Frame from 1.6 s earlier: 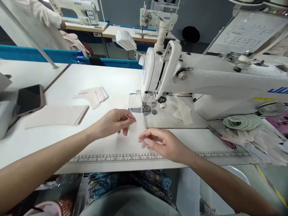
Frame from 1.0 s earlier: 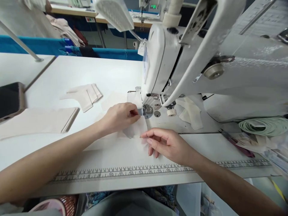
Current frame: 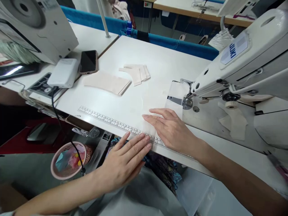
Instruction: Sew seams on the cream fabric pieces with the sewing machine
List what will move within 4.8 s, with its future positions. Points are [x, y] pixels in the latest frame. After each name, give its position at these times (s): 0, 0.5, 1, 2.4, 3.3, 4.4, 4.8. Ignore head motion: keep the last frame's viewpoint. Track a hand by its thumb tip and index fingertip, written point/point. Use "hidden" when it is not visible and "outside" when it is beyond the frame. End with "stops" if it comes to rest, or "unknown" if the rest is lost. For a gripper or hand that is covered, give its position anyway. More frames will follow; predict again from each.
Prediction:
sheer cream fabric piece: [148, 128] [146, 129] [148, 132] [127, 120] stops
left hand: [142, 159]/[151, 146] [141, 161]/[149, 146] [147, 167]/[154, 148] [124, 144]/[126, 127] [127, 145]/[126, 128] [129, 137]/[127, 121] [128, 138]/[126, 121]
right hand: [156, 126]/[143, 118] [153, 126]/[141, 117] [151, 132]/[141, 125] [135, 120]/[129, 112] [134, 114]/[127, 106] [132, 120]/[125, 112] [135, 115]/[128, 107]

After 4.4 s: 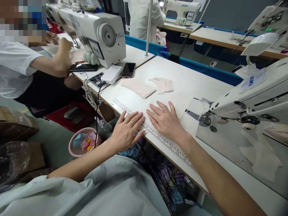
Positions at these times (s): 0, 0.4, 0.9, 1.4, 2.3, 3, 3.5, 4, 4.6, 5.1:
sheer cream fabric piece: [147, 118] [148, 117] [144, 118] [145, 116] [143, 111] [143, 112] [147, 110] [147, 114] [150, 115] [154, 116]
left hand: [144, 131]/[146, 118] [144, 130]/[145, 118] [141, 129]/[144, 117] [137, 130]/[141, 117] [130, 124]/[136, 115] [128, 123]/[131, 123] [148, 105]/[147, 107] [140, 120]/[144, 116] [146, 138]/[152, 124] [144, 134]/[152, 120]
right hand: [150, 118]/[146, 111] [154, 114]/[149, 108] [148, 118]/[143, 111] [157, 114]/[152, 108] [153, 113]/[149, 108] [150, 115]/[147, 108] [154, 113]/[149, 106] [156, 113]/[150, 108] [154, 113]/[147, 108] [166, 105]/[158, 98]

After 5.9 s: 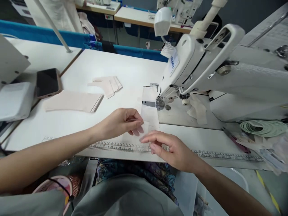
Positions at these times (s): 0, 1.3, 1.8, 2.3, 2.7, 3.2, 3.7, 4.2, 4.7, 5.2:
sheer cream fabric piece: [140, 133] [153, 117] [155, 116] [153, 117] [154, 116] [150, 118] stops
left hand: [144, 122]/[141, 126] [151, 108]/[150, 110] [153, 103]/[150, 106] [150, 107]/[149, 109] [154, 106]/[151, 109] [149, 107]/[147, 109] [144, 109]/[149, 108] stops
right hand: [151, 147]/[141, 146] [162, 123]/[156, 124] [164, 119]/[158, 120] [164, 122]/[158, 123] [163, 127]/[157, 128] [162, 119]/[158, 117] [159, 123]/[158, 116] stops

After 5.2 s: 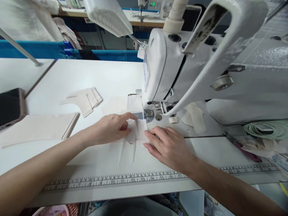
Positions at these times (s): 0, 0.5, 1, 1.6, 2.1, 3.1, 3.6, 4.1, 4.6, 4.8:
left hand: [128, 128]/[136, 121] [128, 127]/[136, 121] [127, 127]/[136, 121] [127, 127]/[136, 122] [127, 127]/[136, 122] [127, 128]/[136, 122] [126, 128]/[136, 121] [132, 132]/[139, 123] [140, 124]/[139, 125] [141, 121]/[138, 123]
right hand: [147, 142]/[145, 134] [146, 143]/[145, 134] [146, 144]/[144, 135] [145, 145]/[145, 136] [146, 144]/[146, 135] [147, 142]/[147, 134] [147, 142]/[146, 133] [150, 143]/[145, 139] [150, 143]/[142, 145] [149, 140]/[144, 141]

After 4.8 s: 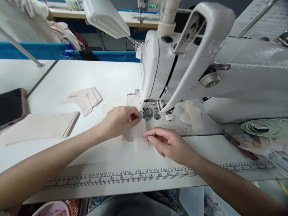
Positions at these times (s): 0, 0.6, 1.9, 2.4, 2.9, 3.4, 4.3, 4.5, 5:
sheer cream fabric piece: [137, 134] [137, 133] [136, 134] [136, 134] [137, 128] [138, 126] [139, 123] [139, 123] [141, 125]
left hand: [139, 119]/[137, 121] [137, 118]/[136, 121] [138, 118]/[137, 119] [141, 140]/[142, 128] [142, 134]/[143, 121] [141, 132]/[143, 120] [140, 129]/[143, 118] [140, 130]/[144, 119] [142, 136]/[144, 125]
right hand: [147, 138]/[143, 139] [148, 137]/[144, 139] [147, 137]/[144, 127] [147, 137]/[145, 128] [147, 129]/[145, 121] [148, 128]/[146, 120] [159, 113]/[160, 116] [159, 112]/[158, 115] [154, 129]/[151, 127]

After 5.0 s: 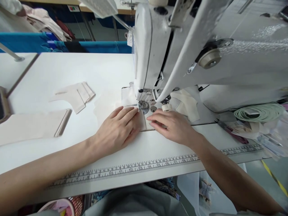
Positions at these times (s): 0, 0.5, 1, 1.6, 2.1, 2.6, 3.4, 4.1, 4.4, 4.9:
left hand: [139, 129]/[141, 118] [137, 130]/[139, 130] [138, 129]/[138, 130] [137, 128]/[141, 128] [136, 128]/[139, 128] [136, 128]/[140, 128] [140, 127]/[140, 128] [138, 124]/[139, 126] [140, 128]/[143, 126] [140, 127]/[143, 125]
right hand: [151, 121]/[148, 120] [150, 131]/[149, 129] [153, 131]/[149, 131] [154, 132]/[153, 133] [153, 135]/[149, 133] [153, 134]/[150, 133] [153, 136]/[148, 134] [150, 136]/[145, 128] [150, 136]/[146, 129] [150, 136]/[147, 131]

